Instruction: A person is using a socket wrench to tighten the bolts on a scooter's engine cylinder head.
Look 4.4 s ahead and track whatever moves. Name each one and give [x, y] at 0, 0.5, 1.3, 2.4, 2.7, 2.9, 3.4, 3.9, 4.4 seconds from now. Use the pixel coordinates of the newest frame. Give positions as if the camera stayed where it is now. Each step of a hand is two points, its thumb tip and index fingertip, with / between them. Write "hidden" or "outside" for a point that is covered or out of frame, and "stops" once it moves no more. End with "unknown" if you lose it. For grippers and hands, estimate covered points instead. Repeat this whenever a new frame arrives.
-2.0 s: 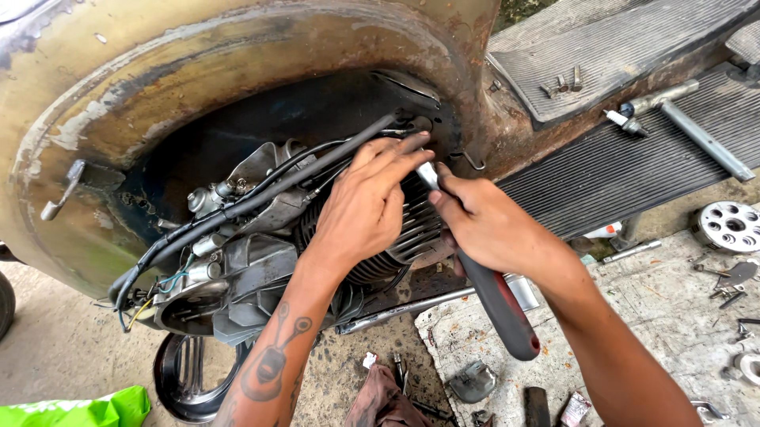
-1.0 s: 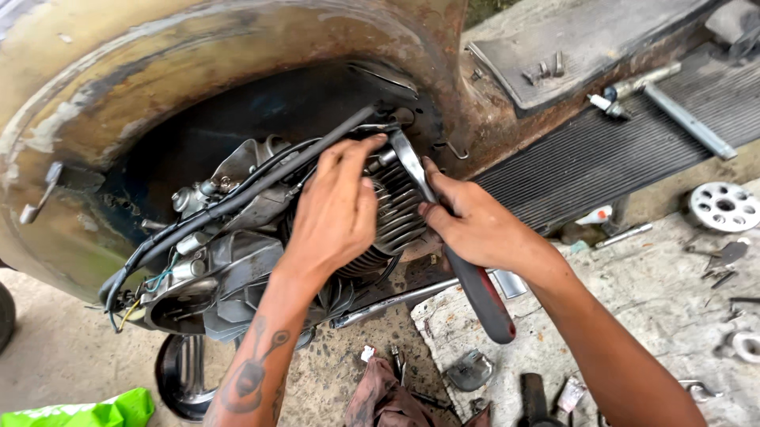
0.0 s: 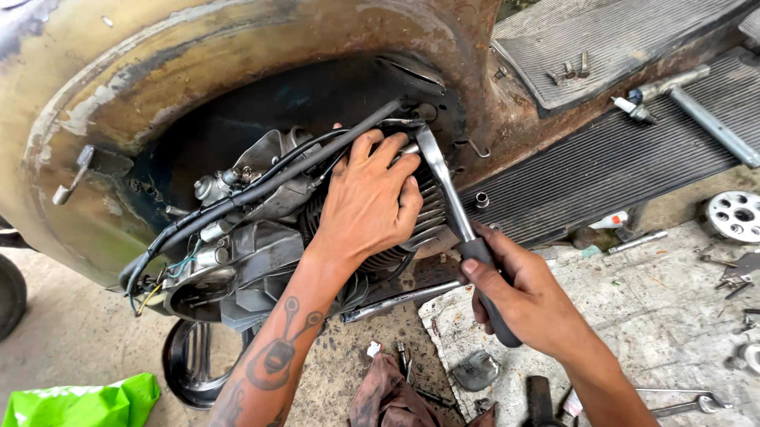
ratchet socket wrench with black and red handle: [468, 237] [458, 236] [398, 159] [382, 104] [442, 206] [466, 238] [463, 237] [369, 146] [449, 248]
left hand: [409, 184]/[411, 167] [407, 187]/[406, 176] [410, 189]/[402, 175] [406, 191]/[396, 183] [403, 188]/[392, 187] [404, 189]/[396, 181] [399, 192]/[396, 171] [401, 182]/[385, 170] [391, 187]/[388, 171]
right hand: [469, 267]/[459, 227] [477, 343]/[476, 223] [383, 185]/[382, 144] [388, 138]/[391, 138] [437, 240]/[430, 199] [483, 307]/[481, 279] [476, 293]/[477, 269] [363, 185]/[361, 135] [439, 313]/[456, 296]

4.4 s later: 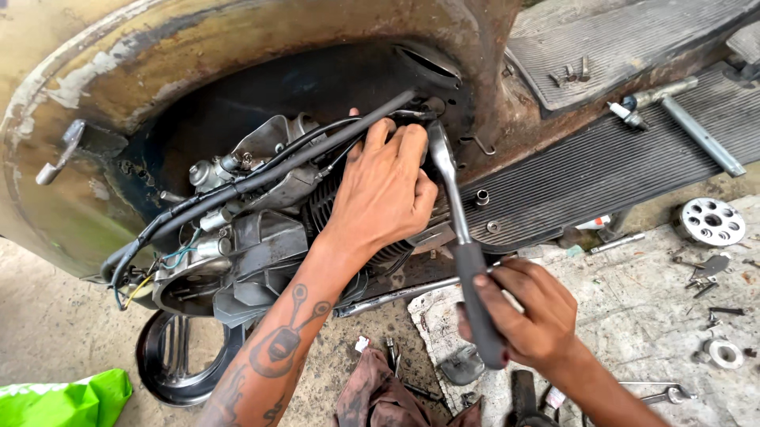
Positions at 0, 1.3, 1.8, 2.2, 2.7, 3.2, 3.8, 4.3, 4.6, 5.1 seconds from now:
ratchet socket wrench with black and red handle: [465, 243] [461, 150] [478, 231] [476, 232] [431, 50] [471, 232] [459, 212] [354, 74] [454, 235] [467, 243]
left hand: [413, 179]/[412, 162] [406, 156]/[421, 127] [402, 173]/[415, 147] [394, 172]/[416, 129] [399, 170]/[405, 119] [393, 172]/[413, 139] [390, 171]/[408, 140] [392, 165]/[391, 145] [396, 168]/[406, 157] [399, 171]/[415, 153]
right hand: [453, 307]/[473, 291] [440, 165]/[477, 152] [483, 290]/[498, 271] [481, 293]/[492, 267] [395, 81]/[414, 44] [476, 308]/[494, 280] [475, 262]/[448, 222] [341, 93]/[383, 39] [428, 315]/[440, 264] [503, 310]/[477, 284]

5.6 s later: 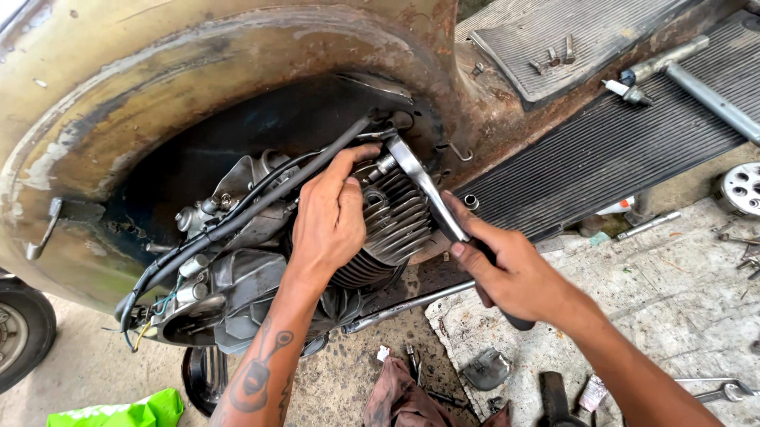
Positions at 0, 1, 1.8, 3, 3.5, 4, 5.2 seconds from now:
ratchet socket wrench with black and red handle: [456, 232] [499, 321] [464, 249] [449, 246] [355, 146] [211, 290] [371, 234]
left hand: [349, 187]/[381, 153] [443, 284]/[430, 233] [344, 206]/[349, 167] [344, 170]/[368, 160] [391, 175]/[378, 153] [365, 135]/[380, 139] [371, 163]/[376, 151]
right hand: [449, 254]/[432, 207] [501, 361]/[498, 294] [447, 219]/[433, 169] [422, 215]/[408, 205] [343, 151]/[355, 185] [119, 405]/[230, 210] [372, 257]/[387, 209]

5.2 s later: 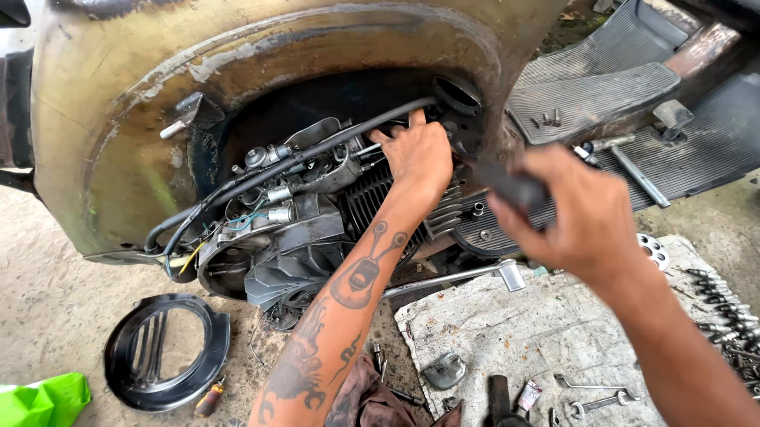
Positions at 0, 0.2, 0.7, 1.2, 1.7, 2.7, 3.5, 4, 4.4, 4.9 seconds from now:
ratchet socket wrench with black and red handle: [499, 180] [499, 213] [493, 210] [478, 185] [486, 226] [491, 181] [491, 225] [510, 259] [505, 259] [495, 258]
left hand: [435, 154]/[435, 147] [423, 155]/[433, 151] [428, 154]/[432, 155] [435, 152]/[431, 151] [425, 166]/[432, 156] [447, 162]/[434, 153] [451, 153]/[446, 156] [464, 142]/[475, 132] [472, 173]/[489, 168] [471, 169]/[484, 168]
right hand: [497, 197]/[517, 165] [510, 267]/[535, 246] [514, 261]/[520, 244] [475, 210]/[467, 180] [500, 290]/[504, 261] [486, 215]/[498, 195] [482, 222]/[479, 227] [511, 274]/[505, 248] [507, 276]/[500, 247] [504, 273]/[489, 247]

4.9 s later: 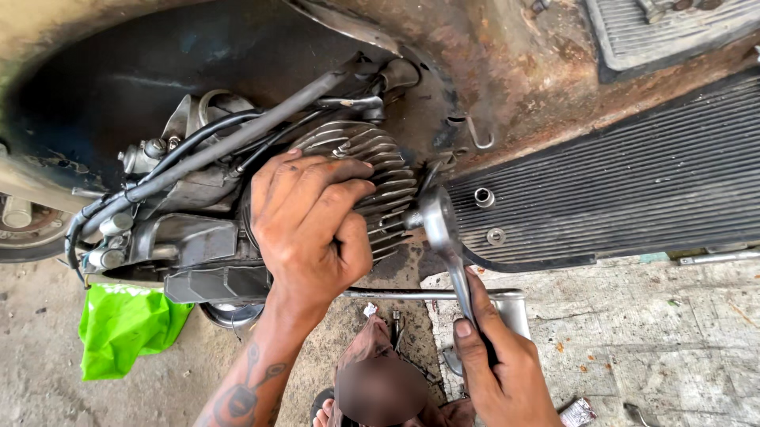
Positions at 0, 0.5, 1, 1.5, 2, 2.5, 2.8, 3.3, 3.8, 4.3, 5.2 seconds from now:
ratchet socket wrench with black and red handle: [464, 297] [456, 304] [422, 369] [421, 363] [406, 364] [166, 199] [178, 208] [198, 302] [420, 364] [455, 347] [195, 180]
left hand: [337, 199]/[371, 193] [321, 213]/[348, 214] [391, 319]/[409, 308] [413, 239]/[445, 220] [419, 238]/[436, 240] [414, 237]/[405, 277] [406, 238]/[421, 229] [407, 240]/[408, 238] [410, 238]/[412, 240] [415, 239]/[415, 241] [391, 298]/[401, 267]
right hand: [465, 330]/[468, 272] [450, 332]/[463, 269] [392, 365]/[419, 279] [391, 401]/[440, 306] outside/[437, 402] [112, 143]/[113, 133] [111, 165]/[162, 149] [153, 328]/[229, 255] outside [450, 413]/[454, 424] [148, 144]/[177, 129]

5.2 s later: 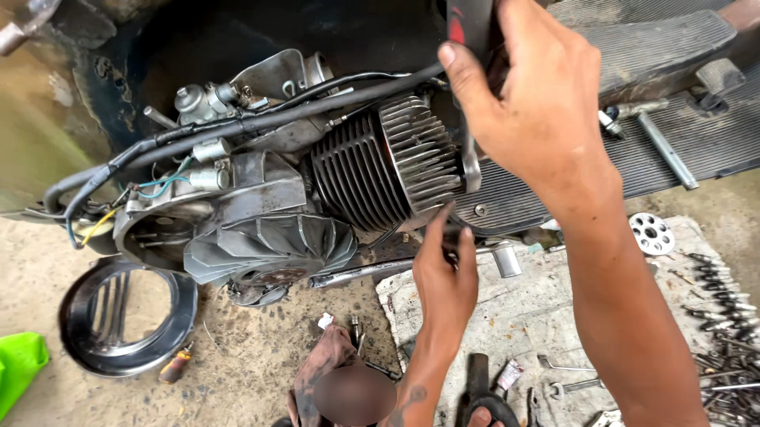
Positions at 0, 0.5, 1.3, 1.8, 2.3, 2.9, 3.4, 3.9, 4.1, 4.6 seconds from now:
ratchet socket wrench with black and red handle: [469, 77] [486, 71] [481, 262] [512, 226] [519, 191] [475, 256] [488, 265] [502, 267] [505, 267] [511, 265]
left hand: [468, 230]/[466, 211] [480, 230]/[456, 185] [455, 248]/[454, 185] [474, 234]/[453, 191] [469, 228]/[452, 189] [450, 242]/[452, 194] [459, 228]/[452, 193] [466, 228]/[453, 192] stops
right hand: [452, 46]/[482, 39] [469, 61]/[502, 39] [479, 319]/[496, 316] [496, 261]/[517, 205] [494, 211]/[518, 162] [468, 309]/[478, 303] [486, 335]/[486, 330] [505, 346]/[496, 344] [506, 342]/[496, 346] [505, 332]/[495, 335]

